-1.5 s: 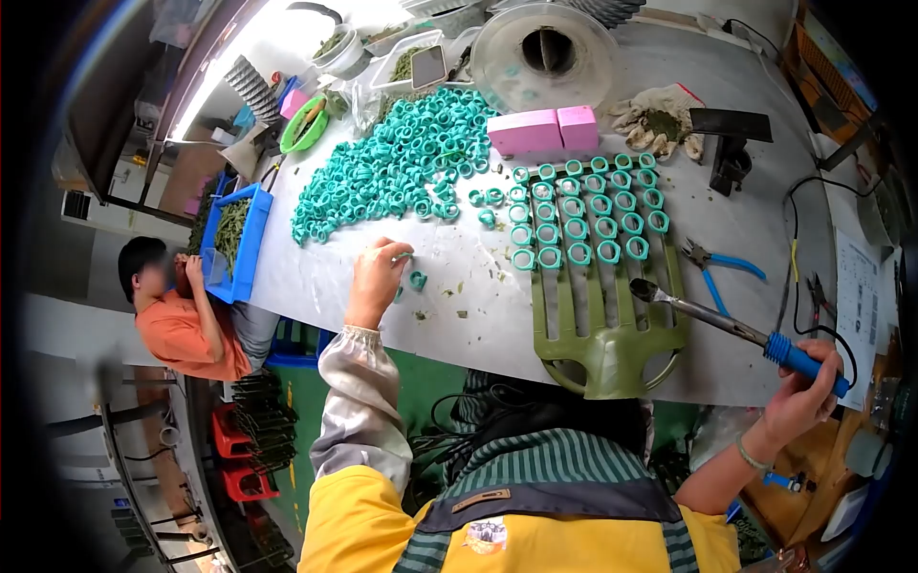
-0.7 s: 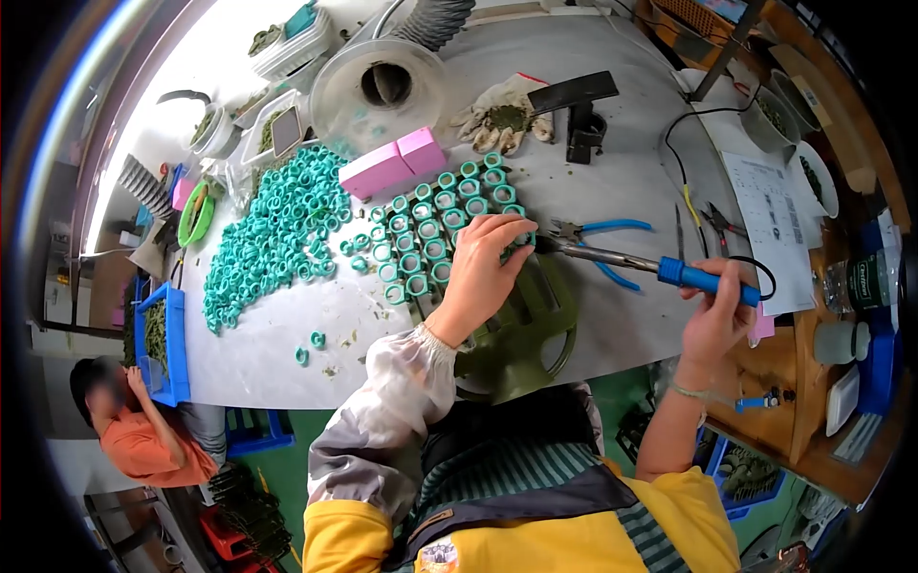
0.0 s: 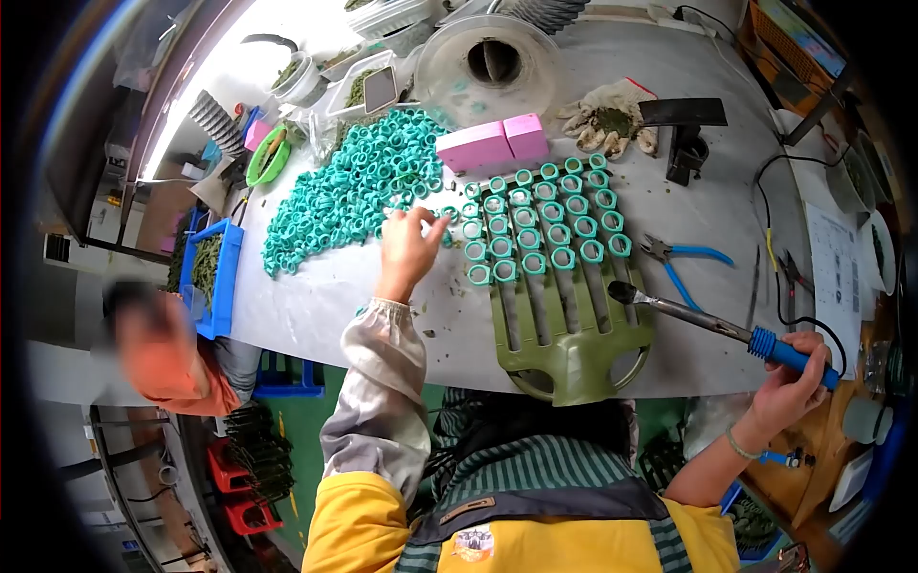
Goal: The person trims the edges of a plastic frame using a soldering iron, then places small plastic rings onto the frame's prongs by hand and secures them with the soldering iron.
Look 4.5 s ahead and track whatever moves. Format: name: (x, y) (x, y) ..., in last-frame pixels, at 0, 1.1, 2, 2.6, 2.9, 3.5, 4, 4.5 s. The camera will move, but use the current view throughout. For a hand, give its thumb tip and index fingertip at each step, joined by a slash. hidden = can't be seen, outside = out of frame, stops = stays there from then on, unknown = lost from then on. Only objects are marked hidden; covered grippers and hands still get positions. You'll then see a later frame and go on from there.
soldering iron with blue handle: (743, 335) (627, 338) (631, 341) (634, 342) (637, 342) (644, 344) (641, 340) (612, 336)
teal plastic ring: (446, 215) (485, 298) stops
teal plastic ring: hidden hidden hidden hidden hidden hidden (420, 305) (494, 328)
left hand: (444, 221)/(428, 222) (446, 268)/(448, 247) (415, 243)/(408, 240) (400, 261)/(399, 250) (431, 301)/(423, 289) (432, 284)/(415, 294) (420, 314)/(416, 304) (485, 341)/(492, 318)
right hand: (818, 349)/(798, 352) (716, 325)/(697, 337) (725, 327)/(707, 339) (731, 332)/(711, 342) (733, 331)/(712, 344) (740, 329)/(716, 343) (734, 327)/(712, 342) (700, 316)/(680, 326)

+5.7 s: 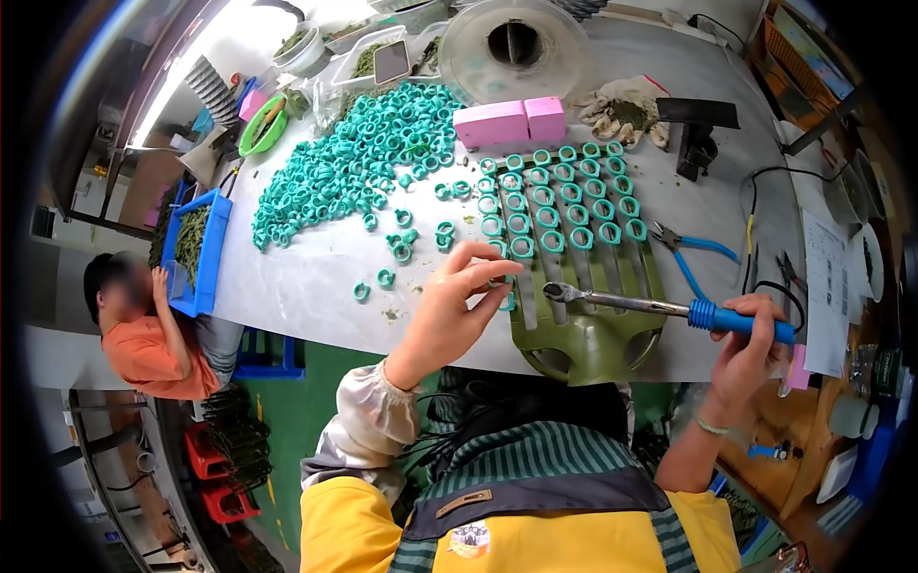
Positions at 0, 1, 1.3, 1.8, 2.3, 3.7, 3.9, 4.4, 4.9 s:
soldering iron with blue handle: (680, 311) (680, 317) (688, 318) (674, 317) (691, 325) (704, 313) (697, 300) (708, 311) (709, 322)
teal plastic ring: (509, 279) (525, 268) stops
teal plastic ring: hidden (408, 232) (475, 277) (538, 300) (528, 295) stops
teal plastic ring: hidden hidden hidden hidden hidden (508, 267) (554, 269) stops
left hand: (506, 293)/(522, 269) (407, 237)/(410, 221) (481, 293)/(490, 267) (528, 311)/(545, 288) (397, 242)/(389, 242) (514, 280)/(527, 253) (551, 282)/(566, 255) (542, 261)/(554, 236) (402, 246)/(399, 226)
right hand: (763, 304)/(743, 312) (763, 306)/(747, 319) (771, 309)/(751, 319) (754, 302)/(736, 313) (775, 311)/(757, 324) (785, 307)/(768, 314) (773, 295)/(755, 302) (783, 304)/(765, 317) (789, 316)/(770, 323)

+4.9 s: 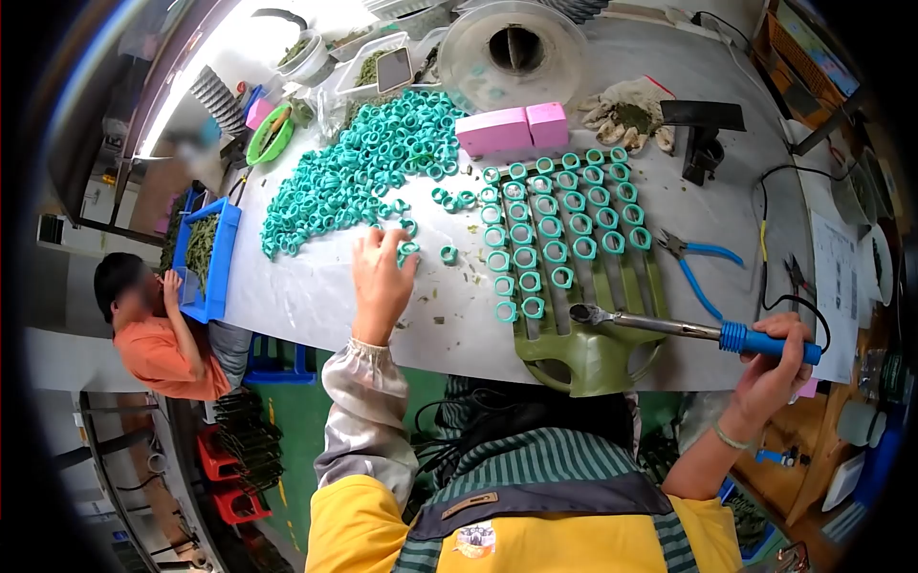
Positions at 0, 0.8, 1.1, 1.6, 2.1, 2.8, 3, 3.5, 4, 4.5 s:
soldering iron with blue handle: (711, 334) (717, 329) (700, 325) (736, 335) (737, 340) (732, 335) (731, 334) (709, 313) (730, 338) (731, 337)
teal plastic ring: (407, 251) (524, 299) (571, 307) (556, 302) stops
teal plastic ring: hidden hidden hidden hidden (451, 204) (452, 233) (491, 256) (587, 276) stops
left hand: (406, 256)/(403, 237) (519, 316)/(535, 290) (568, 321)/(583, 296) (602, 392)/(614, 340) (442, 206)/(450, 193) (456, 247)/(462, 225) (499, 274)/(506, 249) (587, 287)/(601, 265) (492, 216)/(493, 207) (438, 235)/(443, 218)
right hand: (794, 328)/(774, 336) (799, 325)/(779, 333) (777, 315)/(760, 324) (815, 337)/(796, 344) (818, 347)/(799, 352) (813, 339)/(793, 346) (810, 339)/(792, 342) (782, 314)/(764, 319) (806, 341)/(789, 346) (806, 340)/(789, 346)

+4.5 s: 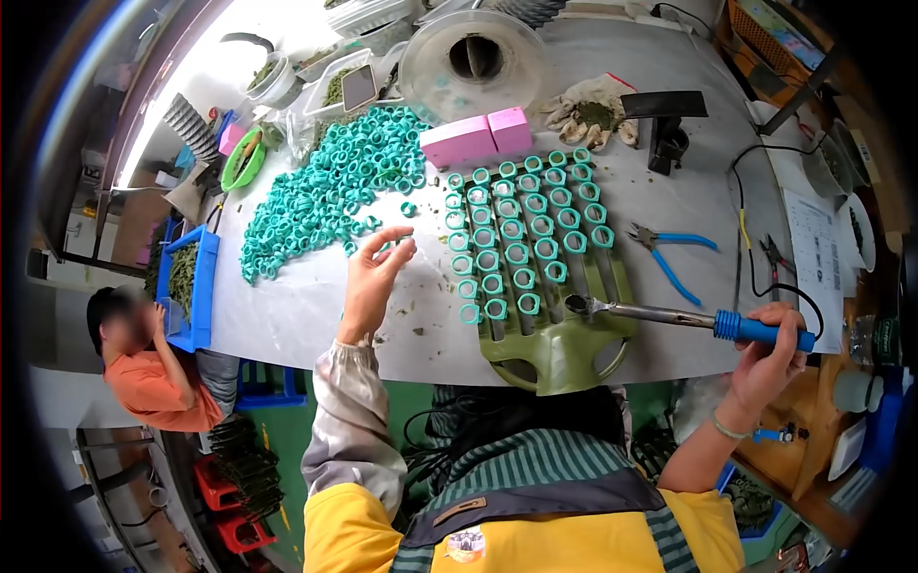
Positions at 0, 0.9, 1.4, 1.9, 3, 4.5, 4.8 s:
soldering iron with blue handle: (707, 321) (713, 328) (719, 334) (727, 318) (729, 323) (747, 322) (743, 327)
teal plastic ring: (403, 239) (563, 301) stops
teal plastic ring: hidden hidden (403, 206) (526, 263) (584, 265) stops
teal plastic ring: hidden hidden hidden hidden (353, 215) (611, 260) (611, 260)
left hand: (408, 248)/(412, 230) (557, 310)/(573, 289) (406, 212)/(411, 201) (520, 277)/(537, 250) (360, 212)/(354, 208) (541, 232)/(558, 209) (353, 233)/(364, 215)
right hand: (785, 315)/(769, 323) (787, 319)/(772, 328) (798, 326)/(781, 336) (805, 320)/(786, 323) (804, 323)/(787, 329) (819, 327)/(800, 331) (813, 332)/(797, 337)

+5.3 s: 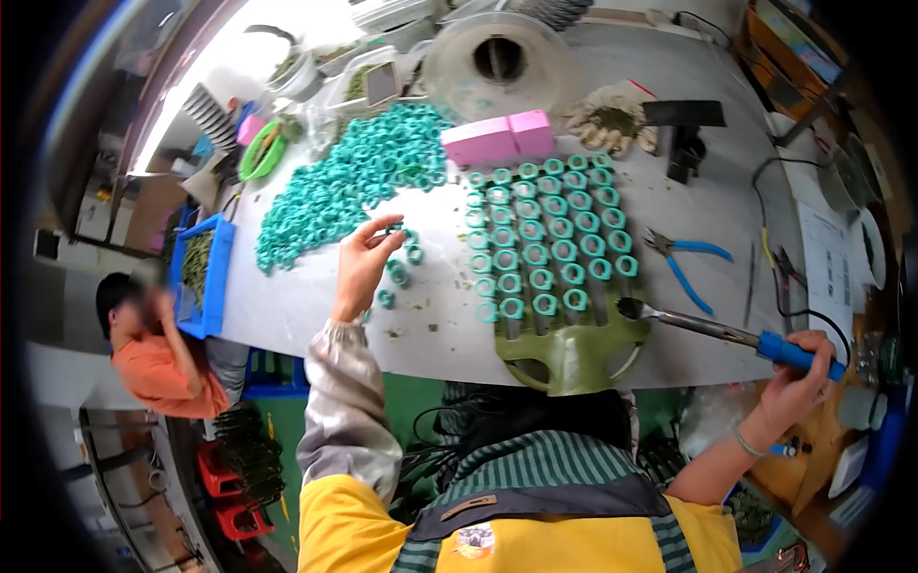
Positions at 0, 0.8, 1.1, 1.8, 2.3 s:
teal plastic ring: (394, 229) (609, 298) (604, 294) (604, 294) hidden
teal plastic ring: hidden (372, 246) (372, 246) (378, 240) (648, 298)
left hand: (403, 237)/(402, 219) (606, 310)/(621, 288) (452, 218)/(460, 206) (386, 244)/(381, 233) (634, 308)/(647, 284)

